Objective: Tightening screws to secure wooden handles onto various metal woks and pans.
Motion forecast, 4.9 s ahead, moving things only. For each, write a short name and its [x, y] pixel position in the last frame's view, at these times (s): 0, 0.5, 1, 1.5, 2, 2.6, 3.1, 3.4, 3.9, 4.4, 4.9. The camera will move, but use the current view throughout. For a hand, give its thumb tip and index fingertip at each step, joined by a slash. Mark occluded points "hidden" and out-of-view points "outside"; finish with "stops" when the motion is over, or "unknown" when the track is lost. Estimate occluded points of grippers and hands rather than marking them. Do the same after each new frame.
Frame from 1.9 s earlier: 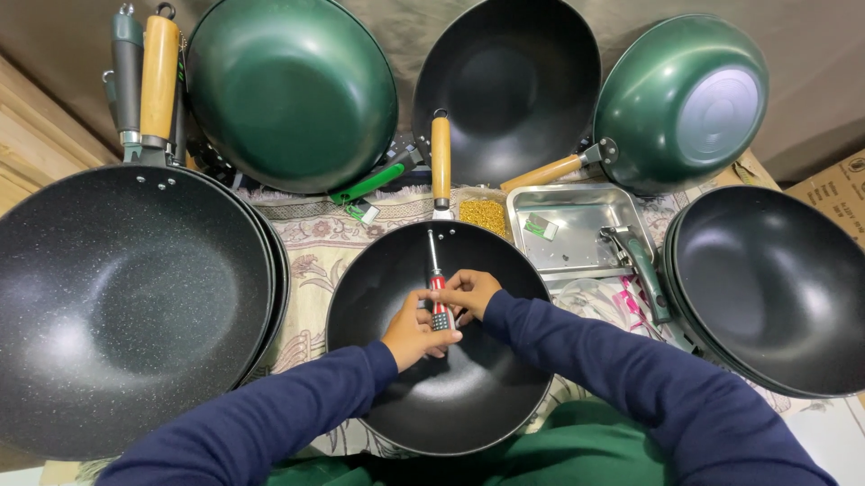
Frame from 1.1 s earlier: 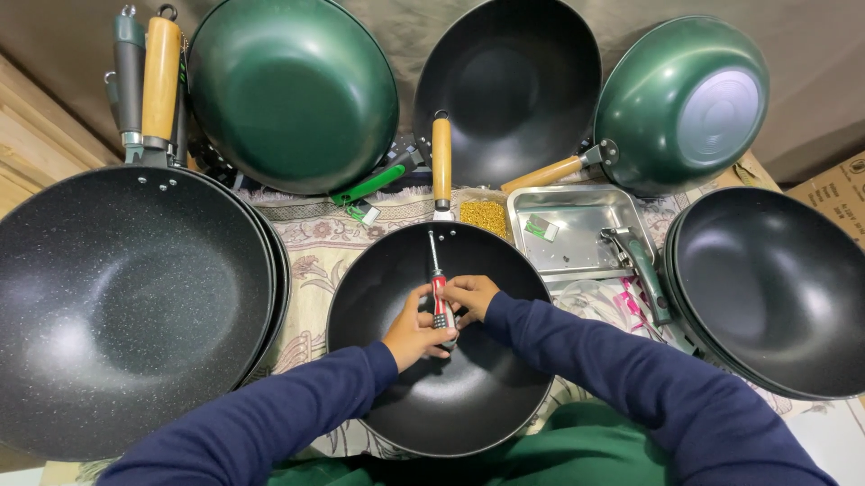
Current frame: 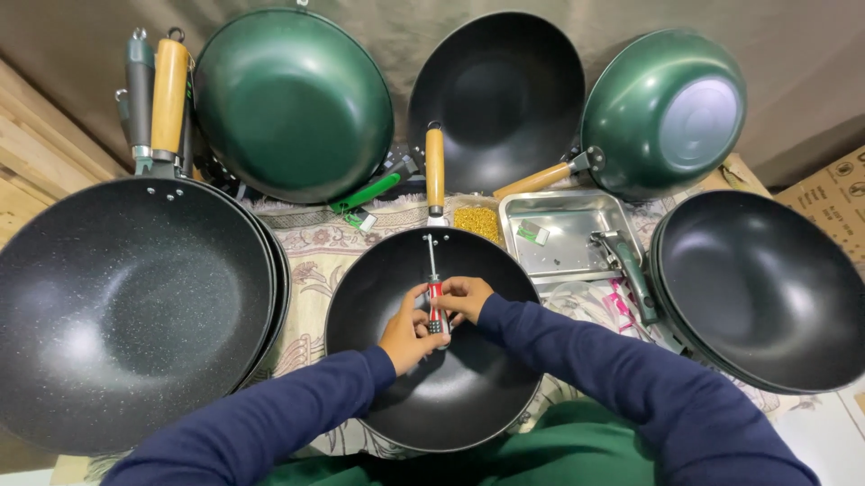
red-handled screwdriver: [435, 290] [490, 249] [550, 241] [553, 223] stops
black wok with wooden handle: [435, 339] [435, 339] [435, 339] [432, 334] [422, 352] [414, 361] [412, 360] [415, 352] stops
left hand: [447, 340]/[425, 288] [485, 295]/[470, 242] [546, 270]/[540, 242] [471, 246]/[459, 217] [450, 265]/[434, 234] [485, 274]/[475, 263] [489, 271]/[482, 268] [473, 241]/[472, 239] [464, 241]/[466, 234] [466, 231]/[466, 210] [478, 221]/[474, 218]
right hand: [431, 304]/[434, 298] [471, 248]/[475, 241] [531, 231]/[547, 226] [495, 242]/[490, 226] [489, 263]/[506, 266] [490, 243]/[501, 250] [492, 251]/[506, 250] [488, 231]/[493, 229] [477, 231]/[476, 230] [477, 208]/[480, 206] [477, 212]/[479, 211]

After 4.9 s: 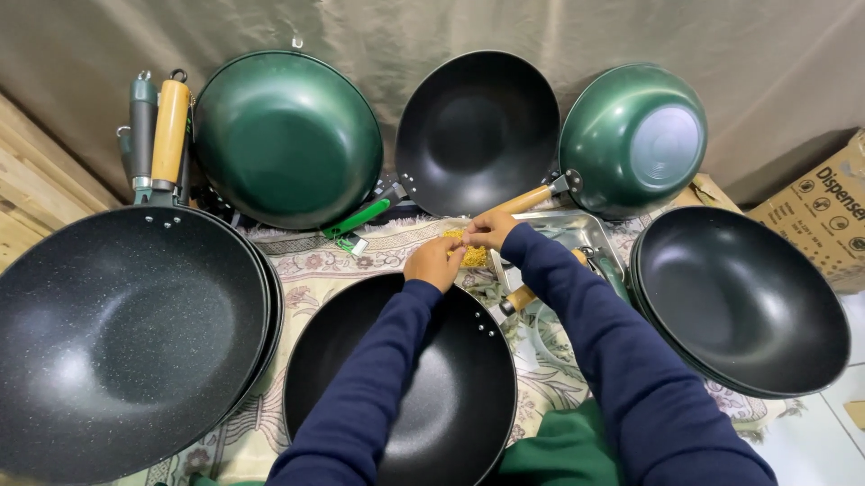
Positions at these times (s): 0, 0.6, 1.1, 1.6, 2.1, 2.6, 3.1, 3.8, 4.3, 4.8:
thin gold bead chain: [462, 239] [462, 234] [462, 228] [467, 222] [470, 221] [488, 225] [514, 255] [523, 275] [520, 287] hidden
left hand: [462, 249]/[458, 246] [455, 241]/[454, 245] [449, 238]/[447, 241] [446, 224]/[445, 226] [460, 227]/[457, 228] [488, 244]/[486, 229] [497, 261]/[497, 263] [525, 278]/[520, 281] [520, 341]/[513, 334] [509, 330]/[517, 315]
right hand: [461, 241]/[464, 239] [470, 244]/[472, 239] [474, 243]/[478, 238] [483, 242]/[489, 238] [487, 230]/[490, 226] [488, 229]/[490, 223] [534, 250]/[534, 246] [527, 282]/[523, 273] [521, 286]/[522, 279] [519, 285]/[520, 279]

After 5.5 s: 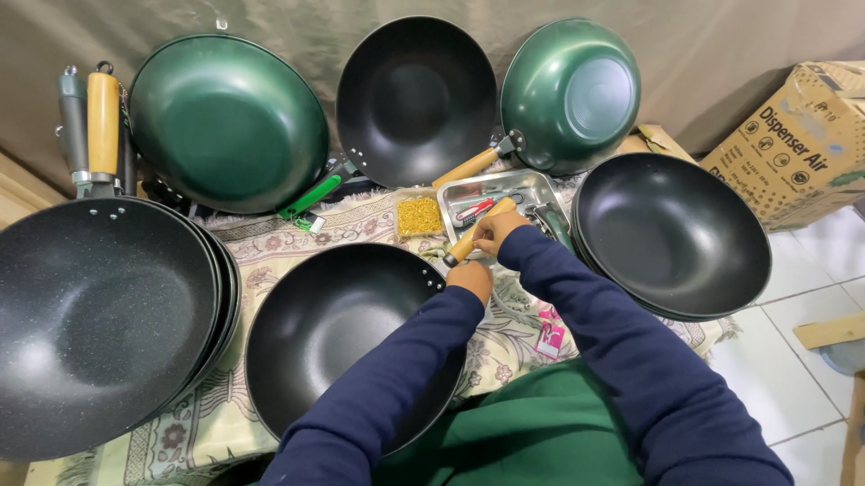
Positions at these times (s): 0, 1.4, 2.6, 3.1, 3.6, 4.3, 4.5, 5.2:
thin gold bead chain: hidden [446, 237] [409, 272] [387, 272] stops
small green and black label tag: hidden [422, 262] [388, 283] [393, 292] stops
left hand: [477, 278]/[477, 279] [412, 254]/[414, 241] [373, 282]/[373, 270] [379, 287]/[379, 275] [383, 291]/[383, 278] [384, 287]/[382, 273] stops
right hand: [475, 246]/[477, 240] [448, 233]/[448, 219] [403, 255]/[402, 246] [390, 264]/[386, 258] [386, 267]/[383, 264] [389, 270]/[387, 269] stops

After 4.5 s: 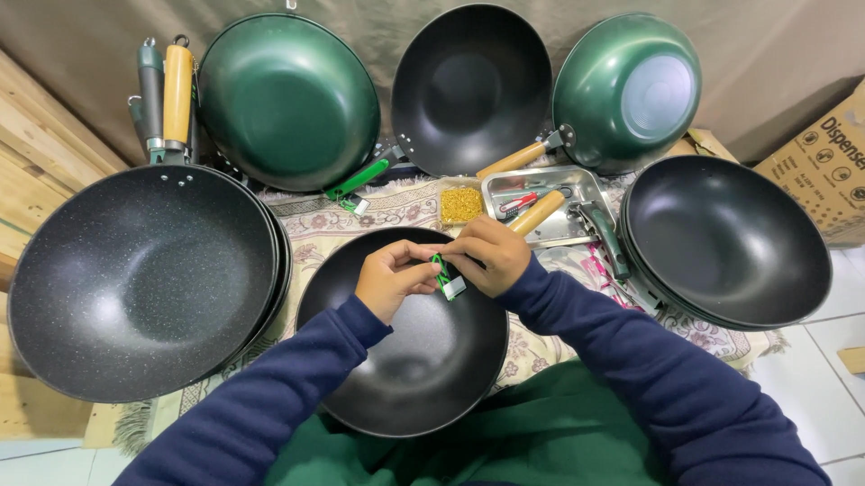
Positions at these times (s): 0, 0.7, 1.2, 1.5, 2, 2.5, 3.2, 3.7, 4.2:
small green and black label tag: [447, 275] [449, 274] [447, 275] [433, 262] [437, 268] [435, 268] [432, 249] [439, 268] [445, 281]
left hand: [442, 267]/[439, 257] [439, 262]/[437, 253] [438, 261]/[433, 253] [427, 254]/[423, 247] [417, 254]/[414, 243] [408, 252]/[407, 241] [411, 244]/[407, 237] [435, 261]/[421, 247] [435, 269]/[425, 253]
right hand: [444, 251]/[446, 250] [446, 250]/[445, 250] [444, 254]/[441, 253] [441, 259]/[439, 254] [443, 259]/[441, 256] [446, 261]/[443, 255] [455, 250]/[456, 241] [442, 262]/[440, 246] [439, 268]/[440, 264]

